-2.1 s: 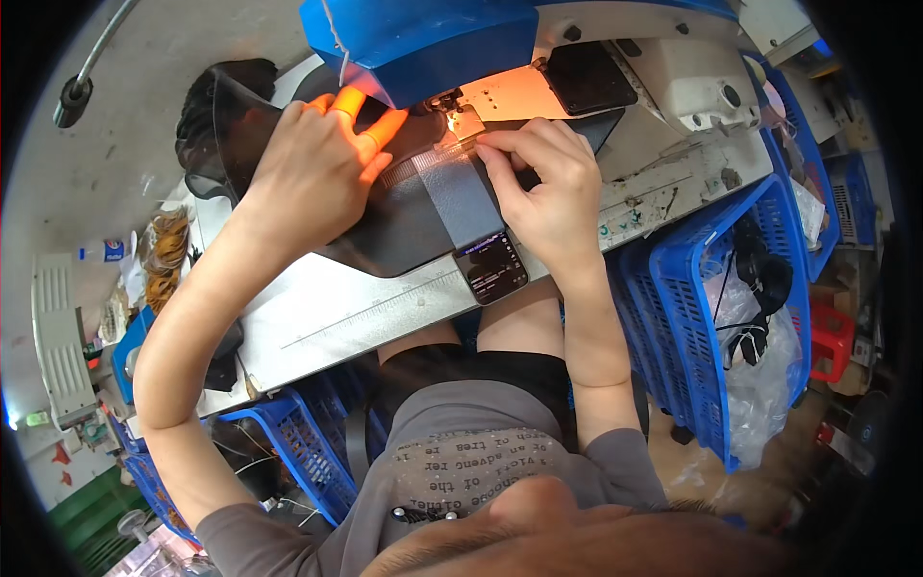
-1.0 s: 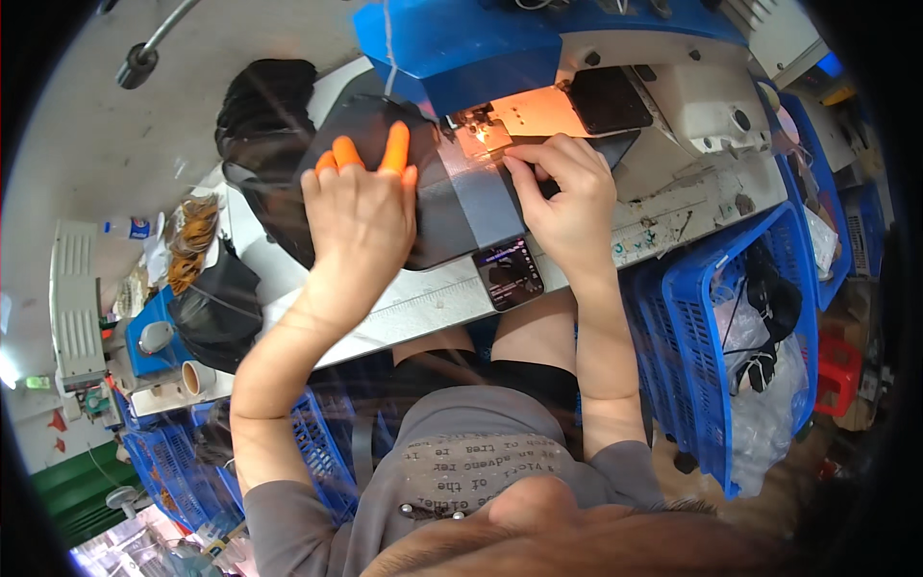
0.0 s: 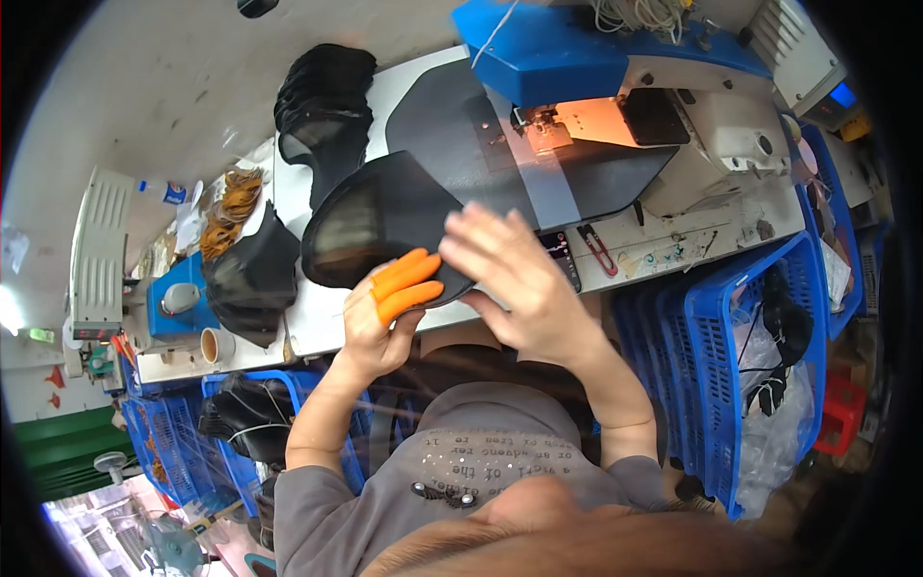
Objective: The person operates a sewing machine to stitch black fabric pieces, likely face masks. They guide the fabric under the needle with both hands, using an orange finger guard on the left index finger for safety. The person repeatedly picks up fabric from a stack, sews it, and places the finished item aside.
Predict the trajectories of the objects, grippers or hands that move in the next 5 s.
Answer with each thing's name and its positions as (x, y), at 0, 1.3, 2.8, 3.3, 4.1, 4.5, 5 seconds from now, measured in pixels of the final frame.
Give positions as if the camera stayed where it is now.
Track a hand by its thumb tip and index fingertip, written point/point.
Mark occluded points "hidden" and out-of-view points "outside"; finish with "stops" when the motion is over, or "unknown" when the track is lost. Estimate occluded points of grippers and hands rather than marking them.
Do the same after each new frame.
black fabric piece: (387, 228) (474, 293) (470, 280) (471, 290) (457, 288) (460, 296) (243, 285)
left hand: (428, 306)/(437, 282) (466, 249)/(465, 250) (466, 251)/(469, 249) (470, 251)/(470, 250) (421, 263)/(420, 252) (411, 278)/(413, 265) (258, 283)/(252, 265)
right hand: (472, 291)/(449, 250) (478, 257)/(476, 253) (480, 258)/(477, 255) (482, 259)/(481, 254) (497, 286)/(490, 274) (489, 288)/(484, 276) (496, 247)/(496, 226)

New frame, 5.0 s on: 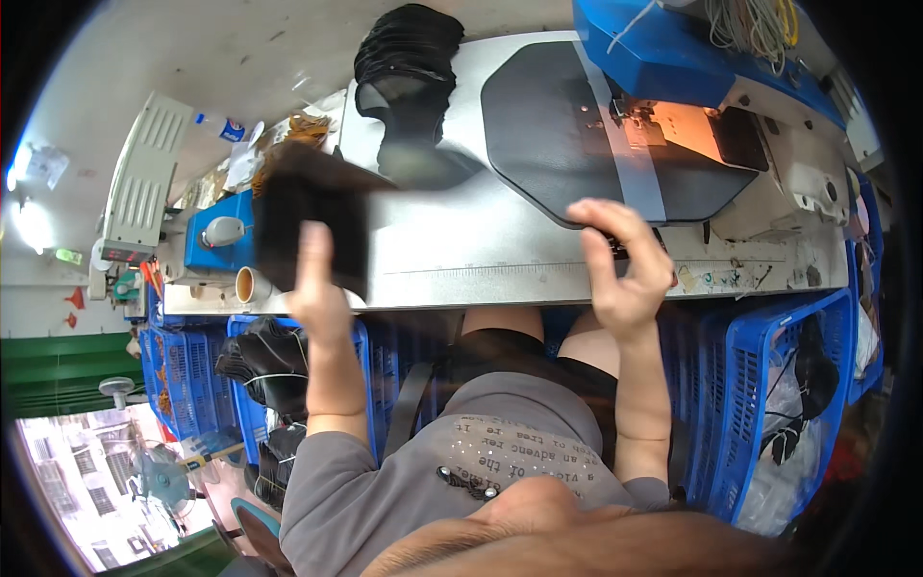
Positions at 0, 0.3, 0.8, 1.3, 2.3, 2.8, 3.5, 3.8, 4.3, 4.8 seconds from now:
black fabric piece: (310, 216) (292, 225) (318, 215) stops
black fabric piece: (407, 115) (407, 115) (399, 109) (465, 98) (502, 96) (501, 75) (497, 68) (496, 77) (498, 126) (500, 122)
left hand: (319, 223)/(313, 205) (354, 183)/(305, 168) (405, 167)/(411, 152) (579, 150)/(547, 160) (588, 162)/(596, 132) (571, 143)/(594, 117) (578, 140)/(589, 118) (582, 139)/(586, 113) (596, 141)/(590, 122) (600, 122)/(591, 111)
right hand: (579, 230)/(584, 208) (585, 201)/(583, 191) (583, 207)/(580, 197) (608, 165)/(605, 172) (632, 146)/(636, 150) (631, 135)/(634, 131) (669, 180)/(667, 164) (664, 180)/(665, 168) (662, 177)/(663, 165) (648, 173)/(644, 158)

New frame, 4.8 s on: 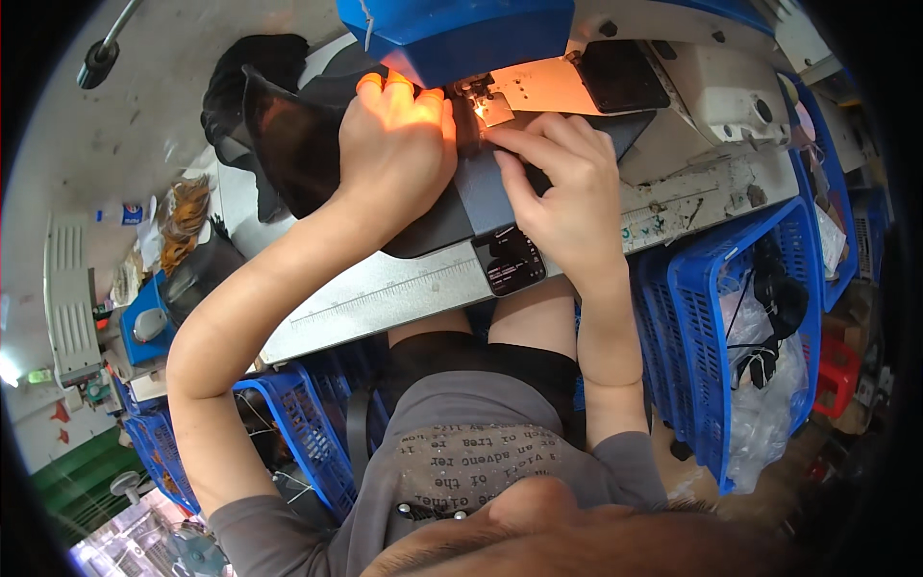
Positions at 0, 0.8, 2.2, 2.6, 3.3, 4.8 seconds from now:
black fabric piece: (329, 151) (329, 139) (319, 149) (346, 183) (327, 218) (187, 279)
black fabric piece: (252, 148) (252, 148) (252, 148) (252, 148) (252, 148) (273, 146)
left hand: (440, 109)/(428, 99) (393, 162)/(411, 124) (397, 141)/(418, 100) (431, 149)/(422, 145) (430, 250)/(393, 179) (265, 133)/(255, 142)
right hand: (504, 155)/(495, 140) (497, 151)/(477, 137) (521, 159)/(510, 151) (523, 158)/(510, 146) (525, 153)/(515, 143) (531, 146)/(521, 137)

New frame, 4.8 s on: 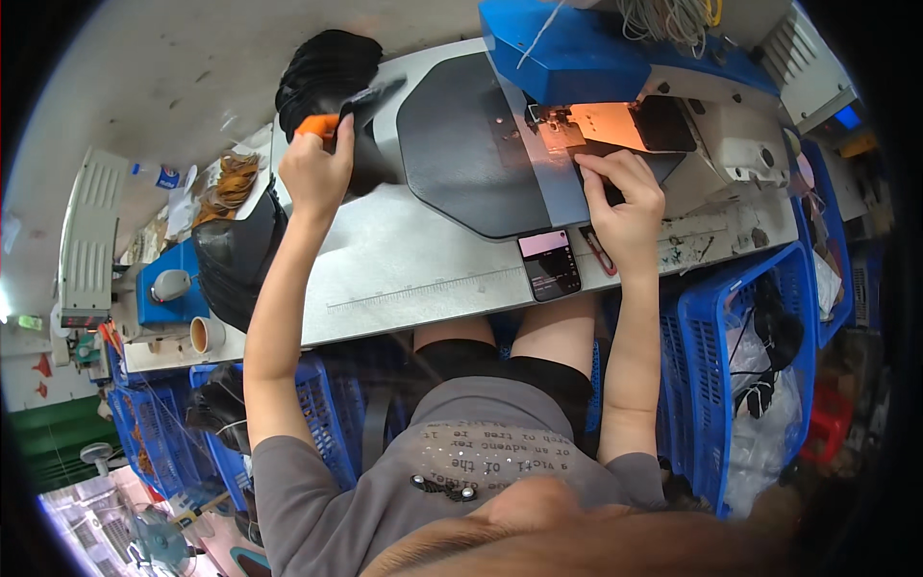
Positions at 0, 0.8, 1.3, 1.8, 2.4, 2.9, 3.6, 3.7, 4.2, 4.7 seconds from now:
black fabric piece: (353, 133) (426, 115) (432, 84) (435, 72) (435, 87) (460, 137) (454, 99) (453, 100) (437, 123) (450, 139)
left hand: (352, 118)/(337, 124) (502, 188)/(519, 155) (496, 150)/(517, 131) (495, 142)/(507, 120) (498, 142)/(505, 122) (489, 158)/(502, 130) (485, 147)/(512, 116) (485, 147)/(510, 117) (490, 142)/(495, 110) (512, 143)/(483, 138)
right hand: (588, 169)/(582, 161) (549, 166)/(553, 160) (547, 140)/(550, 137) (580, 162)/(582, 156) stops

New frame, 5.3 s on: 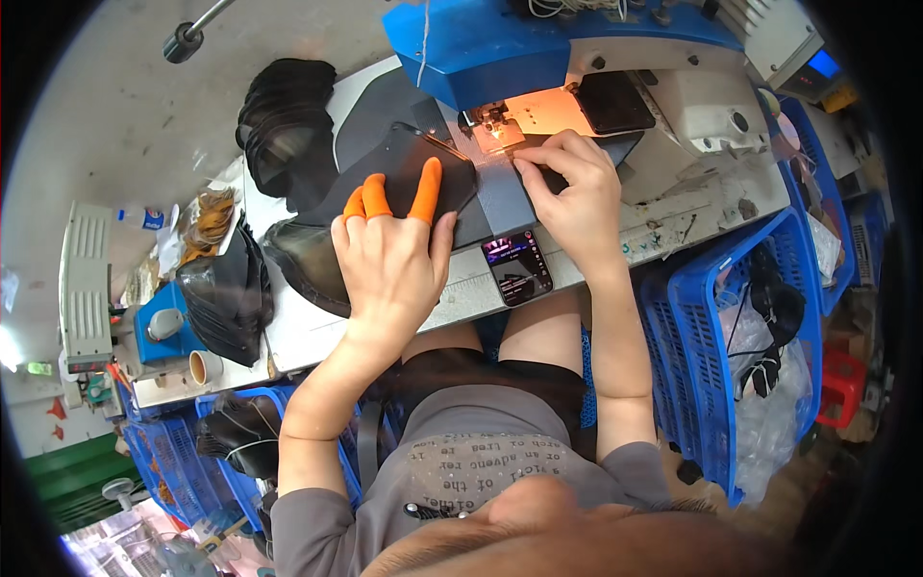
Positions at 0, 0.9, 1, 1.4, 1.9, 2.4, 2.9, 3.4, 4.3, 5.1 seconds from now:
black fabric piece: (361, 216) (255, 236) (246, 231) (206, 232) (221, 298) (223, 288) stops
black fabric piece: (293, 156) (293, 156) (293, 156) (293, 156) (293, 156) (282, 164) (349, 154) (359, 125) (368, 90) (371, 101)
left hand: (444, 218)/(424, 182) (253, 231)/(244, 217) (249, 233)/(240, 219) (216, 242)/(208, 225) (279, 231)/(232, 226) (317, 166)/(312, 182) (464, 200)/(465, 183) (463, 188)/(475, 153) (445, 155)/(456, 129) (445, 154)/(447, 129)
right hand: (522, 163)/(522, 157) (528, 183)/(528, 177) (530, 183)/(530, 176) (536, 182)/(535, 174) (532, 183)/(533, 177) (527, 184)/(527, 177) (491, 198)/(499, 192) (496, 160)/(503, 154) (493, 138)/(503, 141) (533, 160)/(535, 153)

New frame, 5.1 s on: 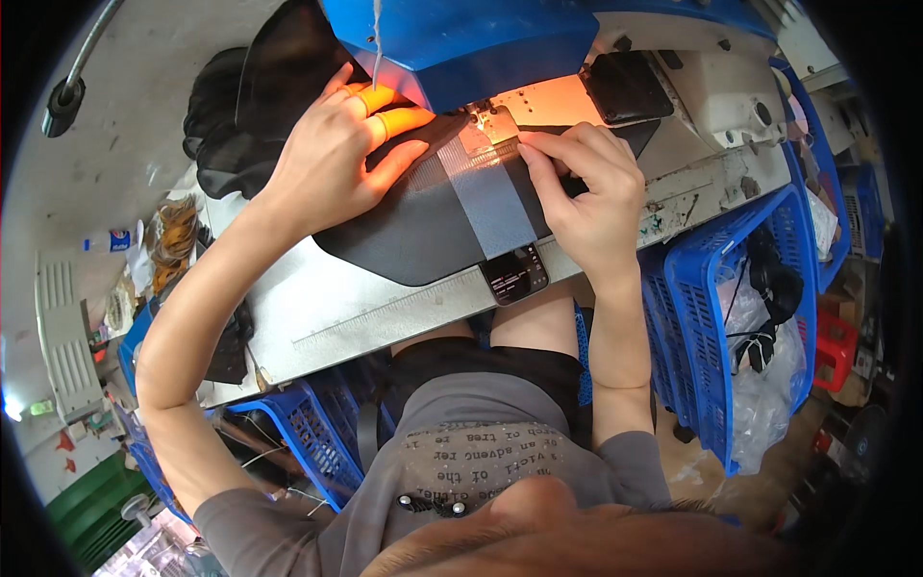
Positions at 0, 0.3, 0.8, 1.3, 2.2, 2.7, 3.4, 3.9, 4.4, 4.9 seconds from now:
black fabric piece: (317, 101) (332, 139) (375, 179) (331, 126) (326, 176) (317, 247) (197, 264) (196, 322) (204, 322) (204, 322)
black fabric piece: (236, 166) (236, 166) (236, 166) (236, 166) (236, 166) (236, 166) (236, 166) (236, 166) (242, 164) (308, 158)
left hand: (418, 148)/(418, 116) (422, 157)/(418, 115) (399, 180)/(422, 138) (395, 159)/(413, 113) (413, 129)/(398, 101) (432, 273)/(407, 201) (196, 260)/(195, 243) (240, 247)/(194, 250) (286, 195)/(285, 186) (448, 198)/(432, 165)
right hand: (526, 153)/(529, 144) (523, 152)/(526, 144) (520, 152)/(523, 145) (520, 151)/(523, 140) (523, 152)/(525, 145) (525, 148)/(527, 144) (537, 140)/(538, 133) (535, 140)/(535, 132) (535, 140)/(535, 134) (490, 180)/(496, 171)

